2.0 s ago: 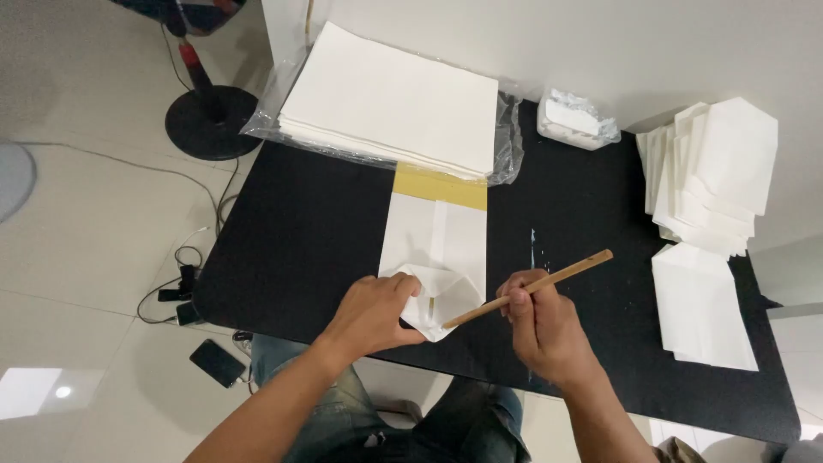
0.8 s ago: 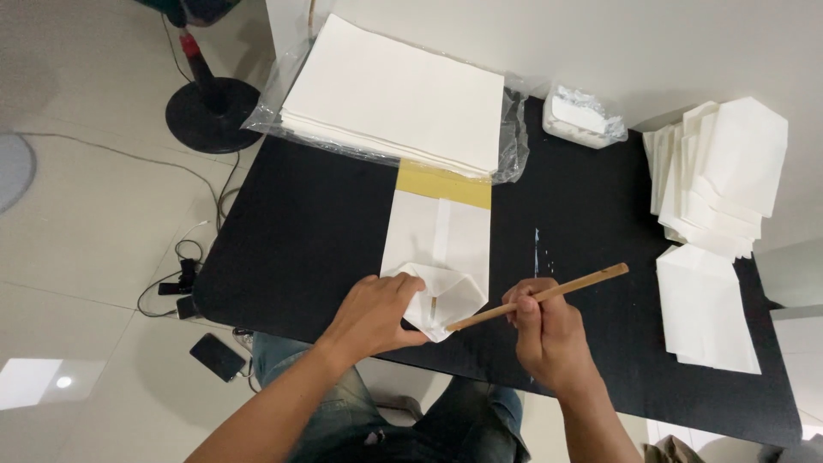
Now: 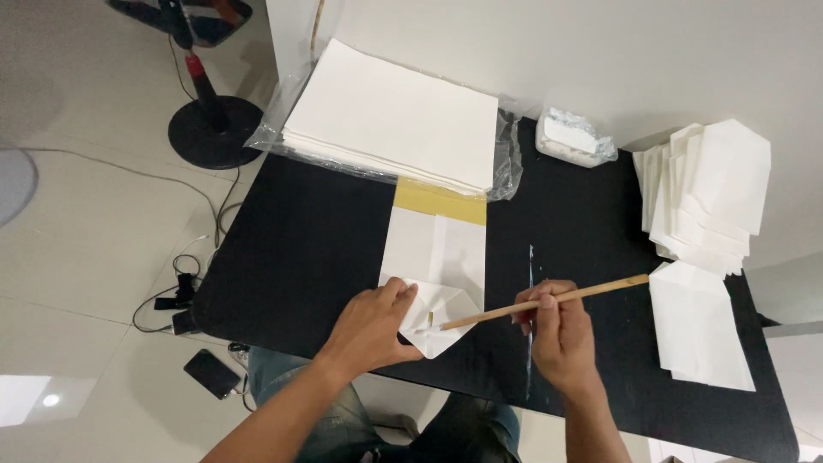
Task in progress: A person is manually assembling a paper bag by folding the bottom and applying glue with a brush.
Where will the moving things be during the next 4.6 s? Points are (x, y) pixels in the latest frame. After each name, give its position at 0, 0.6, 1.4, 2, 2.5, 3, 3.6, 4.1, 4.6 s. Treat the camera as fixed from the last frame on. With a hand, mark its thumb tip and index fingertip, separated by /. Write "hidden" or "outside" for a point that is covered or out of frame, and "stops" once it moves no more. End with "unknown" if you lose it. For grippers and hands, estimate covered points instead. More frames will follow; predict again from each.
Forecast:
wooden glue brush: (535, 305) (529, 302) (563, 297) (535, 308) (539, 309) (559, 316) (558, 316) (549, 317) (565, 308)
right hand: (543, 297)/(531, 300) (536, 292)/(519, 299) (561, 289)/(548, 293) (542, 296)/(529, 305) (541, 298)/(533, 305) (562, 300)/(555, 311) (561, 300)/(551, 313) (553, 301)/(544, 309) (579, 291)/(566, 299)

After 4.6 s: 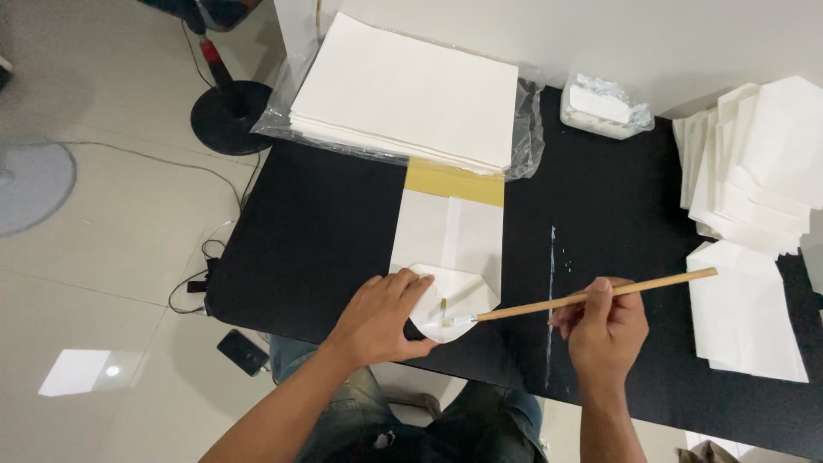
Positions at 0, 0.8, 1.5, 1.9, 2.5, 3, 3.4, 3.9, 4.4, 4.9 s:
wooden glue brush: (585, 297) (574, 305) (579, 327) (581, 345) (590, 337) (577, 313) (550, 314) (556, 323) (580, 325) (548, 315)
right hand: (602, 279)/(587, 287) (592, 284)/(576, 292) (597, 311)/(581, 317) (605, 329)/(585, 334) (616, 320)/(591, 325) (588, 296)/(575, 305) (557, 304)/(547, 310) (565, 312)/(554, 320) (578, 310)/(567, 322) (501, 308)/(497, 315)

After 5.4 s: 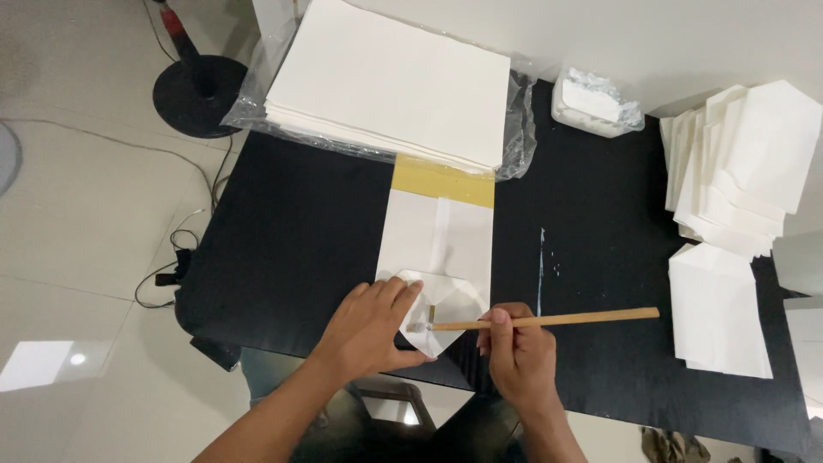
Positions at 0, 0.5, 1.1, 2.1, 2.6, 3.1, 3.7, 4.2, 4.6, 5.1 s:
wooden glue brush: (538, 322) (571, 330) (549, 329) (557, 329) (564, 324) (570, 325) (549, 318) (552, 311) (560, 308) (557, 299)
right hand: (498, 312)/(484, 322) (530, 322)/(523, 331) (510, 319)/(498, 340) (517, 318)/(502, 328) (525, 315)/(507, 327) (528, 316)/(512, 327) (514, 311)/(497, 326) (521, 303)/(502, 322) (534, 298)/(510, 324) (535, 292)/(517, 314)

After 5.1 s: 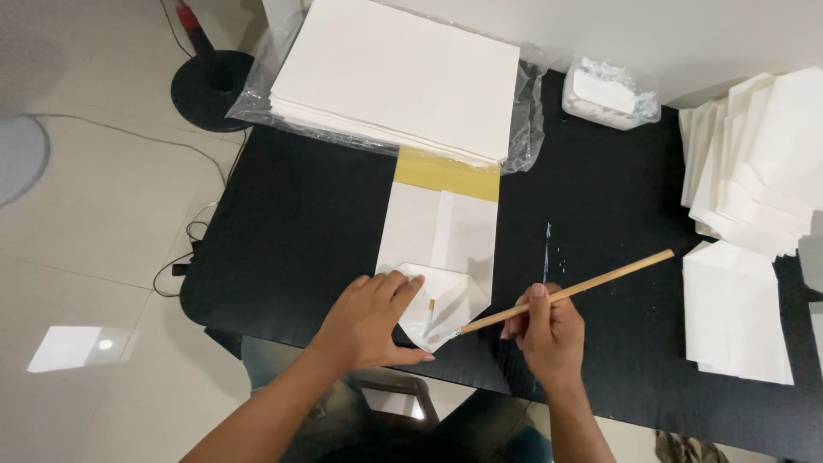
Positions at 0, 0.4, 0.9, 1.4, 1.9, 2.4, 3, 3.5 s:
wooden glue brush: (556, 296) (545, 297) (641, 272) (665, 129) (625, 116) (621, 123) stops
left hand: (431, 358)/(419, 281) (433, 357)/(420, 282) (434, 354)/(422, 283) (394, 317)/(416, 276) (415, 316)/(415, 280) (421, 322)/(421, 269) (427, 303)/(421, 251) (422, 305)/(423, 294)
right hand: (535, 288)/(517, 310) (529, 288)/(509, 311) (618, 258)/(592, 269) (648, 119)/(646, 111) (608, 113)/(620, 95) (602, 217)/(623, 197) (444, 318)/(469, 271) (444, 316)/(451, 306)

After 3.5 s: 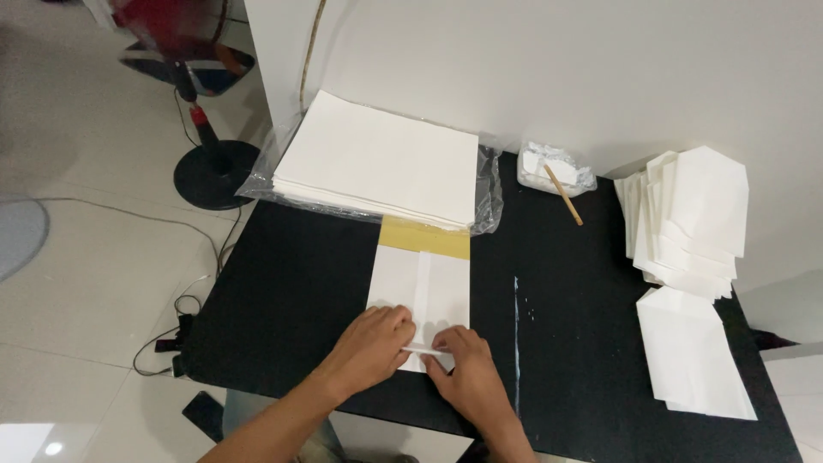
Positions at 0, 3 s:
white paper bag: (419, 309) (404, 443)
yellow cardboard template: (426, 238) (412, 371)
left hand: (405, 351)/(406, 340) (391, 447)/outside
right hand: (426, 359)/(432, 350) (402, 369)/(428, 331)

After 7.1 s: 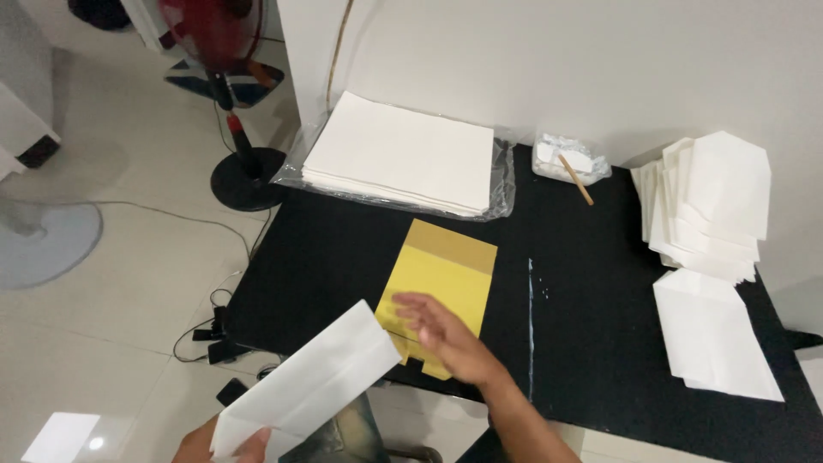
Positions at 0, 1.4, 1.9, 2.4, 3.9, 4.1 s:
right hand: (423, 326)/(401, 297) (722, 357)/(758, 379) (729, 357)/(782, 379) (613, 336)/(633, 326) (452, 328)/(475, 305) (454, 308)/(479, 285)

